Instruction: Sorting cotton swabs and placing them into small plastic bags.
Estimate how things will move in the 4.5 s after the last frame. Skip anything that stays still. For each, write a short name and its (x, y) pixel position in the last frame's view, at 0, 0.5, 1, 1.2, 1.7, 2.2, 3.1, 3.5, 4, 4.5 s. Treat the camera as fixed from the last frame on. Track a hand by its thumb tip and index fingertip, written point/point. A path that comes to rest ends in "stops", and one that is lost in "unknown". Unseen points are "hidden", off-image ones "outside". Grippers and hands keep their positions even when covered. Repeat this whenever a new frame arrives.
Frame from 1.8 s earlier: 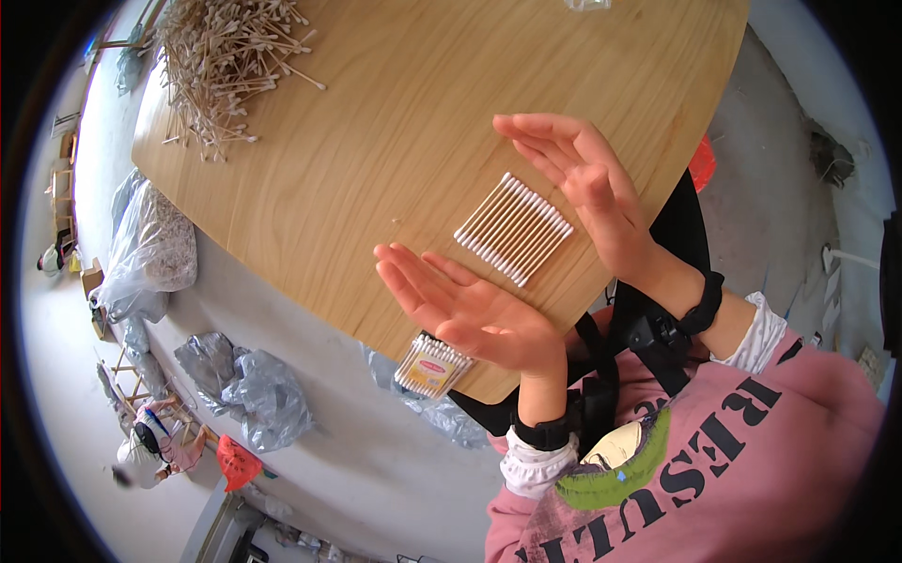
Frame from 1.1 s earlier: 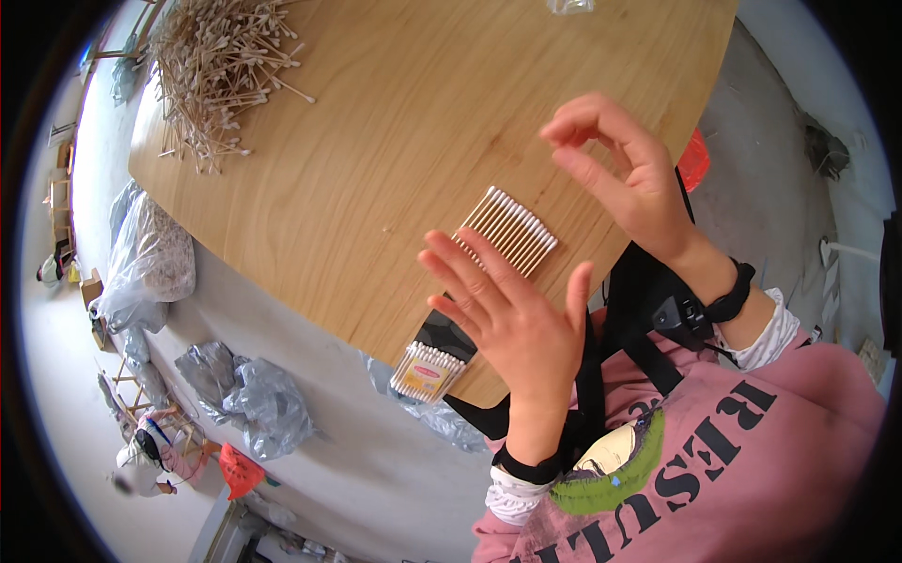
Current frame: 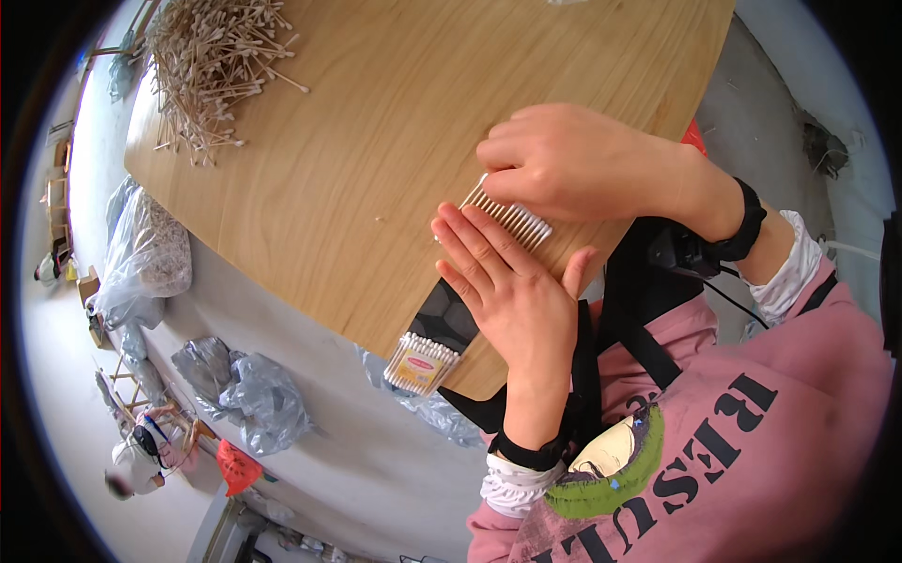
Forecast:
single cotton swab: (488, 201) (556, 158) (698, 127) (730, 129) hidden hidden hidden hidden hidden hidden
single cotton swab: hidden hidden hidden hidden (525, 255) (536, 263) (537, 282) (585, 432) (575, 475) (540, 429)
right hand: (521, 195)/(528, 184) (593, 139)/(588, 131) (720, 136)/(715, 128) (751, 147)/(747, 141) (699, 161)/(688, 147) (581, 254)/(571, 243) (581, 256)/(565, 231) (596, 449)/(585, 440) (584, 495)/(569, 486) (571, 448)/(573, 438)

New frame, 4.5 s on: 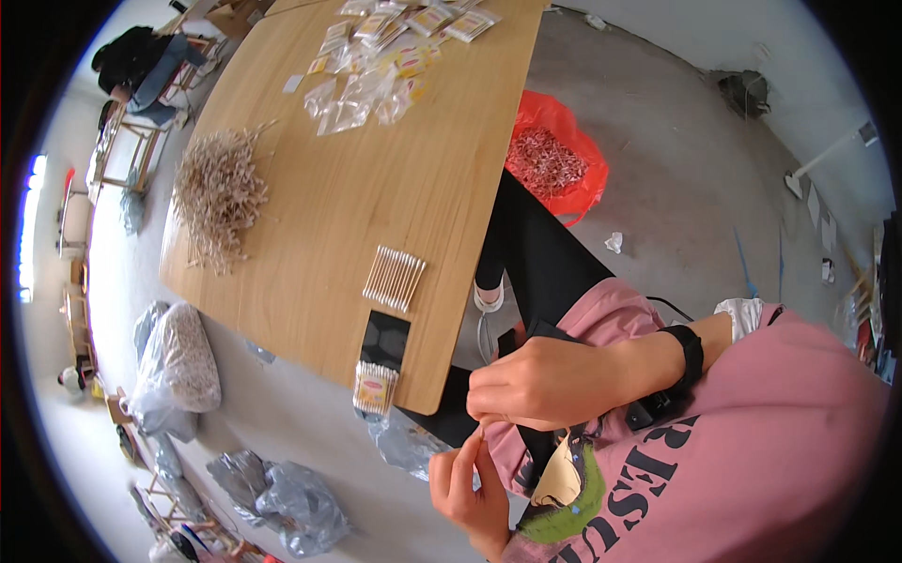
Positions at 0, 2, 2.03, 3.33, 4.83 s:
row of cotton swabs: (393, 279) (386, 280) (386, 280) (375, 277) (416, 285)
left hand: (477, 447)/(475, 439) (351, 344)/(338, 313) (354, 345)/(339, 314) (360, 331)/(338, 305) (522, 292)/(421, 285)
right hand: (491, 420)/(491, 411) (400, 242)/(378, 232) (402, 240)/(380, 229) (393, 247)/(375, 235) (400, 254)/(397, 251)

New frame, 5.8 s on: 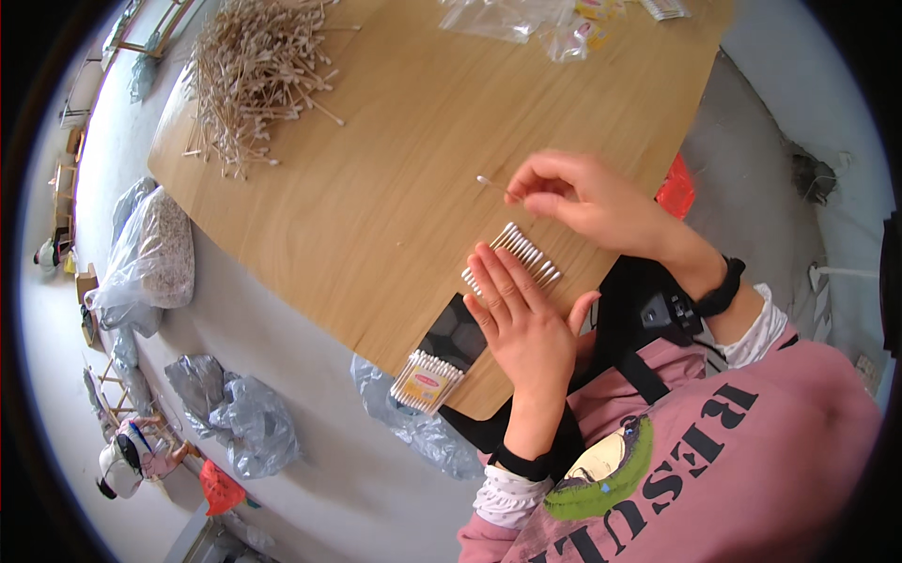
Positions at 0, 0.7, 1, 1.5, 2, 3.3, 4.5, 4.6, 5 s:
row of cotton swabs: (516, 259) (516, 259) (516, 259) (516, 259) (516, 259) (490, 275) (481, 282) (488, 279) (488, 279)
single cotton swab: (499, 187) (717, 191) (701, 175) hidden hidden hidden hidden hidden hidden
right hand: (530, 207)/(523, 199) (715, 195)/(712, 189) (704, 178)/(705, 177) (689, 148)/(689, 134) (574, 237)/(518, 182) (577, 204)/(571, 207) (523, 257)/(480, 205) (528, 247)/(478, 200) (555, 220)/(499, 179)

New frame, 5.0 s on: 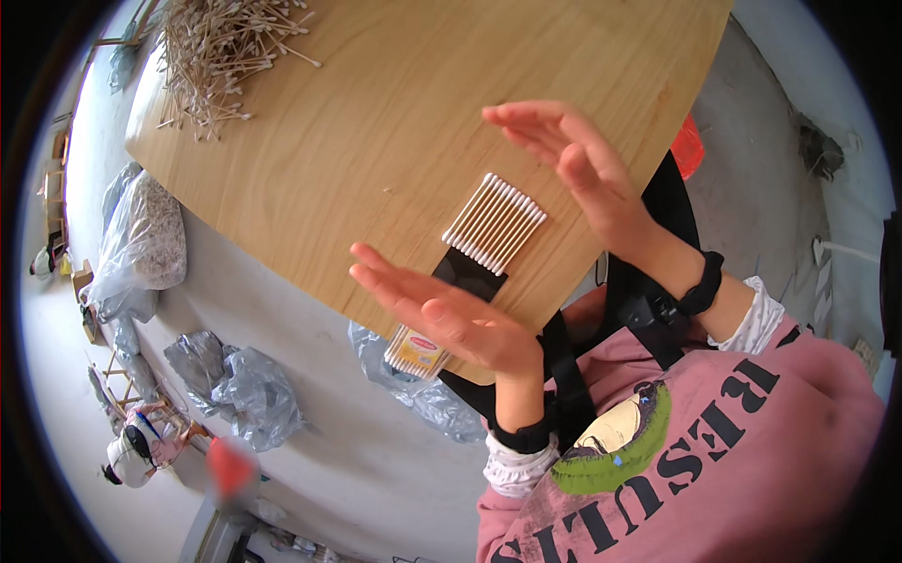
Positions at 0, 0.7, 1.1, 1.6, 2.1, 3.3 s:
right hand: (569, 157)/(500, 115) (559, 192)/(553, 211) (557, 191)/(554, 205) (551, 189)/(544, 197) (546, 186)/(535, 190) (527, 171)/(518, 176)

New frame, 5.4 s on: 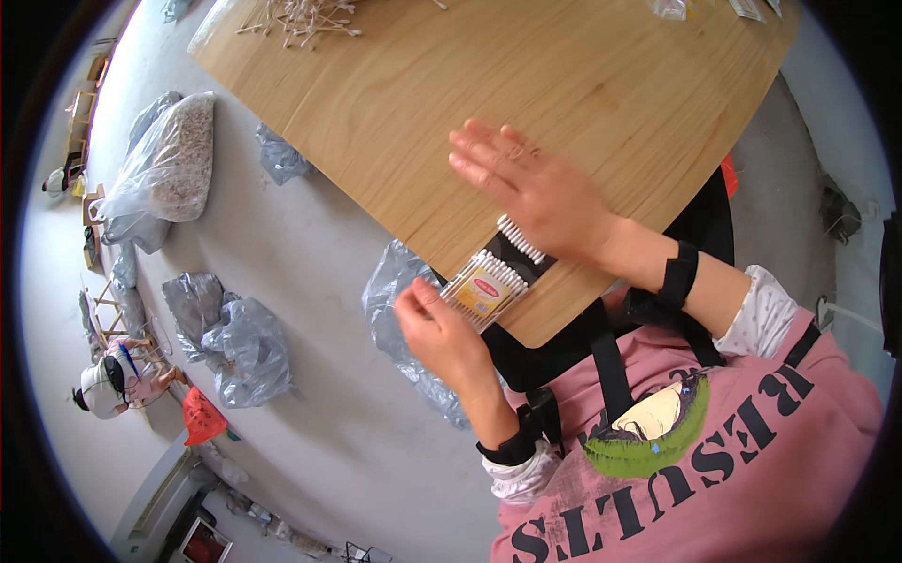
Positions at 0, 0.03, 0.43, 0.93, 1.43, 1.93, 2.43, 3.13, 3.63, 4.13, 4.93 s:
row of cotton swabs: (528, 232) (517, 243) (501, 263) hidden hidden hidden hidden hidden hidden hidden hidden
small bunch of cotton swabs: hidden hidden hidden hidden hidden outside (510, 50) (545, 39) (555, 72) (530, 81) (530, 81)
small bunch of cotton swabs: hidden hidden hidden hidden hidden hidden hidden hidden hidden (368, 9) (483, 56)
left hand: (409, 293)/(410, 288) (415, 286)/(426, 287) (416, 274)/(452, 265) (422, 272)/(454, 270) (418, 284)/(435, 293) (430, 223)/(427, 217) (512, 177)/(482, 158) (473, 100)/(472, 92) (508, 133)/(508, 128) (359, 113)/(336, 105) (496, 153)/(463, 112)
right hand: (496, 197)/(457, 157) (487, 207)/(448, 168) (474, 227)/(430, 192) (460, 248)/(419, 209) (525, 117)/(491, 90) outside (557, 108)/(552, 90) (557, 89)/(555, 70) (543, 131)/(536, 93) (338, 43)/outside (537, 86)/(519, 76)

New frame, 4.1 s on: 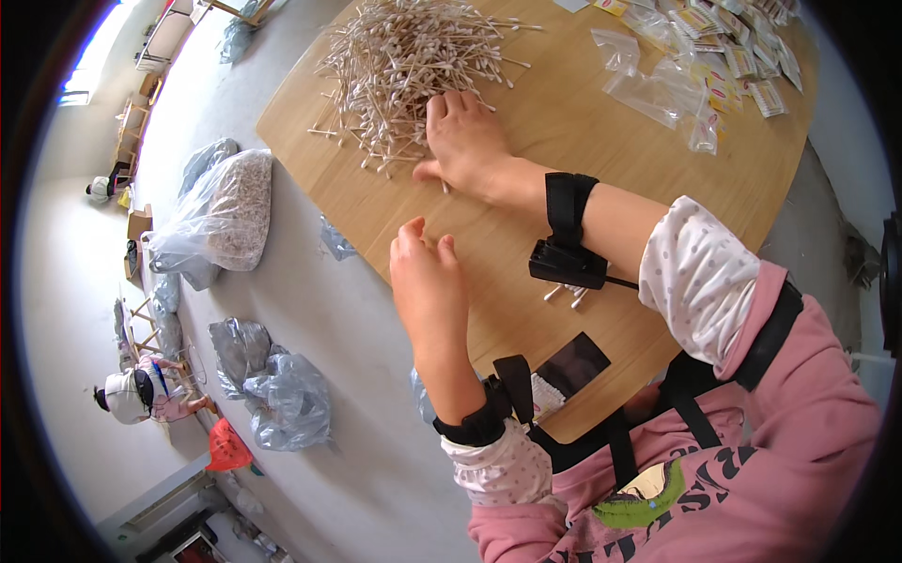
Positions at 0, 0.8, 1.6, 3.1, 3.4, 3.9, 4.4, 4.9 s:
small bunch of cotton swabs: (568, 293) (568, 293) (606, 272) (604, 291) (617, 282) (613, 282) (606, 286) (609, 288)
small bunch of cotton swabs: (444, 129) (547, 206) (571, 237) (568, 269) (583, 258) (575, 264) (584, 256) (587, 261)
left hand: (439, 239)/(418, 227) (552, 287)/(528, 253) (615, 269)/(529, 235) (632, 305)/(531, 274) (639, 286)/(554, 242) (523, 311)/(467, 267) unknown
right hand: (416, 159)/(437, 107) (589, 231)/(575, 225) (599, 224)/(588, 221) (610, 239)/(601, 236) (657, 242)/(647, 234) (658, 230)/(638, 198) (643, 247)/(611, 213) (651, 220)/(599, 196)

